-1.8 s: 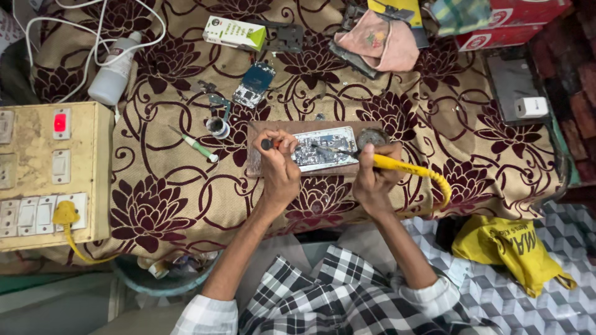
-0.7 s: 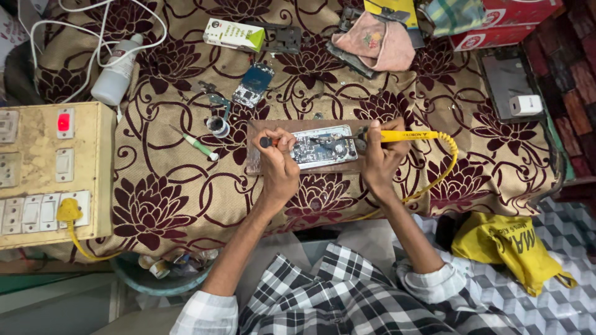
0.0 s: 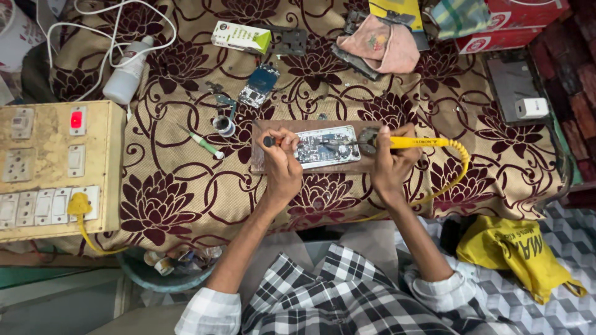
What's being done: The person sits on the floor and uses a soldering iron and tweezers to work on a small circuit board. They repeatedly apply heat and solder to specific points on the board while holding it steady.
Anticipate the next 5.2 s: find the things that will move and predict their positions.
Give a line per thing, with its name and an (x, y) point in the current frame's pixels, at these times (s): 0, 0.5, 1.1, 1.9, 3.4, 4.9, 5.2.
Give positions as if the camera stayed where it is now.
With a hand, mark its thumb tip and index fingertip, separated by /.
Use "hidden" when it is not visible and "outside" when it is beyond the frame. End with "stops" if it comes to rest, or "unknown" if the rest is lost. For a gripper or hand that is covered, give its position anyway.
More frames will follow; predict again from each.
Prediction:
yellow soldering iron: (399, 142) (398, 145) (394, 171) (394, 184) (386, 186) (378, 191) (377, 192)
right hand: (384, 130)/(386, 146) (382, 130)/(383, 145) (383, 155)/(386, 165) (386, 170)/(387, 180) (372, 172)/(376, 177) (363, 176)/(371, 178) (360, 175)/(369, 179)

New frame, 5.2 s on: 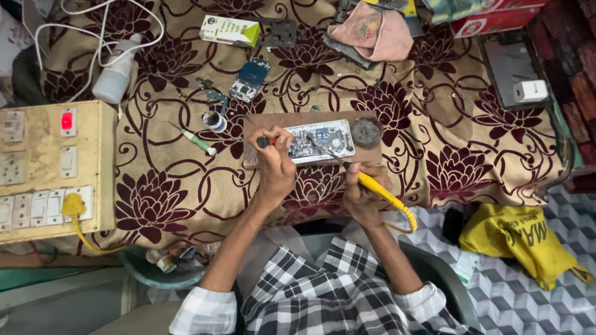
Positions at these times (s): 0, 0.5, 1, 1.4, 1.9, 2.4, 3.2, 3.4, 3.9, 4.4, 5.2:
yellow soldering iron: (369, 182) (356, 177) (372, 175) (407, 134) (389, 145) (396, 150) (402, 144) (393, 145) (385, 147) (391, 149) (386, 151)
orange screwdriver with black cap: (267, 141) (268, 140) (264, 141) (264, 139) (264, 128) (251, 134) (252, 126) (254, 137) (268, 126) (271, 134) (266, 143)
left hand: (281, 138)/(278, 138) (282, 135)/(276, 135) (277, 137)/(272, 130) (268, 137)/(268, 121) (271, 124)/(261, 105) (256, 129)/(250, 109) (259, 121)/(260, 109) (260, 134)/(258, 121) (276, 126)/(270, 112) (280, 135)/(278, 121) (278, 138)/(275, 129)
right hand: (352, 166)/(361, 169) (341, 164)/(340, 158) (349, 158)/(357, 161) (398, 126)/(397, 119) (373, 136)/(372, 139) (386, 140)/(391, 138) (392, 135)/(386, 137) (381, 134)/(379, 138) (371, 138)/(370, 144) (377, 142)/(380, 141) (368, 148)/(380, 140)

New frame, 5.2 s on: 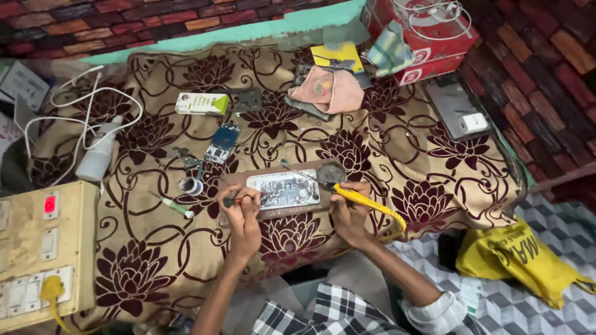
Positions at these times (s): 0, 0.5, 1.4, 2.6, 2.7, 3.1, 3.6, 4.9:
yellow soldering iron: (351, 195) (349, 190) (350, 192) (356, 176) (359, 180) (355, 181) (349, 164) (359, 199)
left hand: (246, 195)/(243, 187) (243, 194)/(239, 184) (246, 194)/(241, 186) (248, 196)/(249, 189) (247, 196)/(248, 189) (248, 194)/(249, 189) (249, 192)/(246, 193) (250, 195)/(247, 199)
right hand: (334, 194)/(344, 185) (334, 187)/(343, 183) (335, 190)/(344, 185) (346, 175)/(344, 171) (349, 174)/(347, 175) (341, 177)/(343, 180) (333, 160)/(338, 169) (347, 193)/(347, 194)

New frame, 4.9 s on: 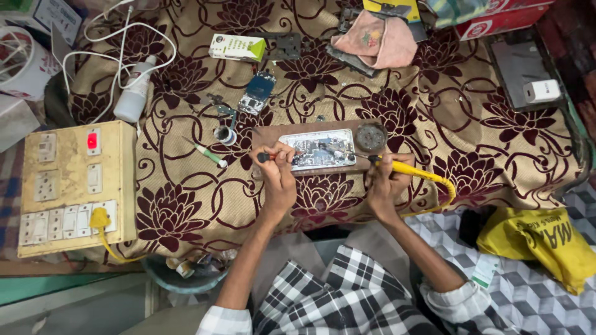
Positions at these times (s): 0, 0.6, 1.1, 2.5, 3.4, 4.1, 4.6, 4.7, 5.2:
yellow soldering iron: (399, 167) (392, 164) (390, 163) (391, 167) (385, 155) (491, 183) (499, 173) (501, 171) (509, 162)
orange screwdriver with black cap: (269, 157) (270, 155) (270, 155) (269, 154) (269, 152) (308, 174) (418, 189) (554, 213) (341, 148)
left hand: (280, 152)/(277, 156) (281, 150)/(277, 154) (283, 151)/(278, 156) (280, 148)/(276, 152) (281, 146)/(276, 151) (317, 175)/(323, 184) (382, 195)/(404, 186) (471, 214)/(489, 201) (351, 157)/(356, 158)
right hand: (385, 158)/(385, 159) (378, 154)/(382, 159) (376, 152)/(378, 161) (378, 153)/(381, 161) (370, 143)/(373, 153) (499, 176)/(474, 185) (495, 161)/(478, 175) (496, 149)/(476, 166) (506, 149)/(499, 157)

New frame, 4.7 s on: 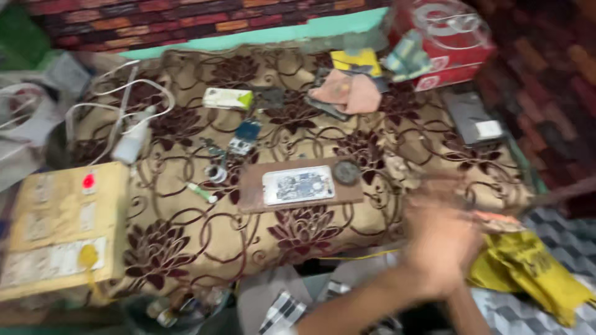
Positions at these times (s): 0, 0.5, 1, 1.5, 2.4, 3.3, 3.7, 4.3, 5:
yellow soldering iron: (457, 194) (459, 184) (477, 206) (443, 226) (436, 236) (434, 244) (441, 224) (437, 207) (359, 201)
orange screwdriver with black cap: (489, 220) (315, 177) (346, 171) (350, 189) (337, 232) (337, 229) (342, 205) (321, 181) (259, 171)
round metal flux tin: (346, 172) (346, 172) (350, 164) (355, 170) (337, 201) (338, 199) (342, 184) (343, 172) (343, 172)
left hand: (427, 227)/(440, 215) (323, 183)/(329, 185) (364, 176)/(340, 164) (357, 184)/(342, 154) (342, 217)/(322, 185) (343, 212)/(326, 187) (352, 200)/(327, 174) (333, 183)/(297, 159) (263, 174)/(270, 174)
right hand: (450, 175)/(436, 191) (454, 173)/(451, 181) (473, 192)/(473, 198) (434, 218)/(445, 210) (417, 221)/(425, 227) (422, 228)/(428, 232) (434, 205)/(438, 215) (436, 200)/(429, 194) (342, 199)/(351, 191)

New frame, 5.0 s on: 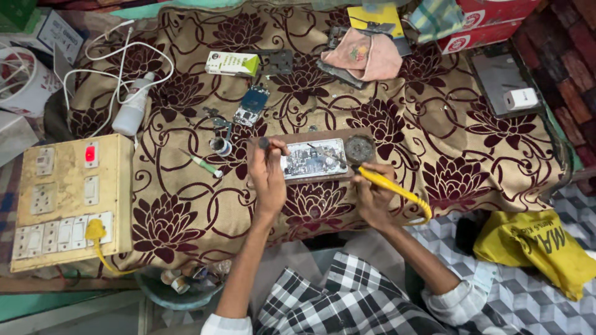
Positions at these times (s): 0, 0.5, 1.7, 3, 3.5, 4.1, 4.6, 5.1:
yellow soldering iron: (375, 178) (376, 175) (381, 174) (386, 172) (386, 174) (389, 173) (382, 158) (375, 142)
orange screwdriver with black cap: (270, 145) (262, 153) (274, 164) (270, 153) (273, 153) (274, 155) (278, 155) (278, 153)
left hand: (275, 148)/(281, 149) (268, 154)/(278, 152) (279, 161)/(288, 158) (274, 152)/(283, 150) (277, 153)/(287, 152) (281, 154)/(287, 142) (284, 153)/(293, 151) (284, 160)/(290, 155)
right hand: (358, 175)/(367, 167) (361, 174)/(370, 167) (366, 172)/(373, 163) (368, 166)/(373, 162) (369, 166)/(371, 169) (374, 164)/(373, 167) (365, 149)/(364, 156) (358, 133)/(361, 145)

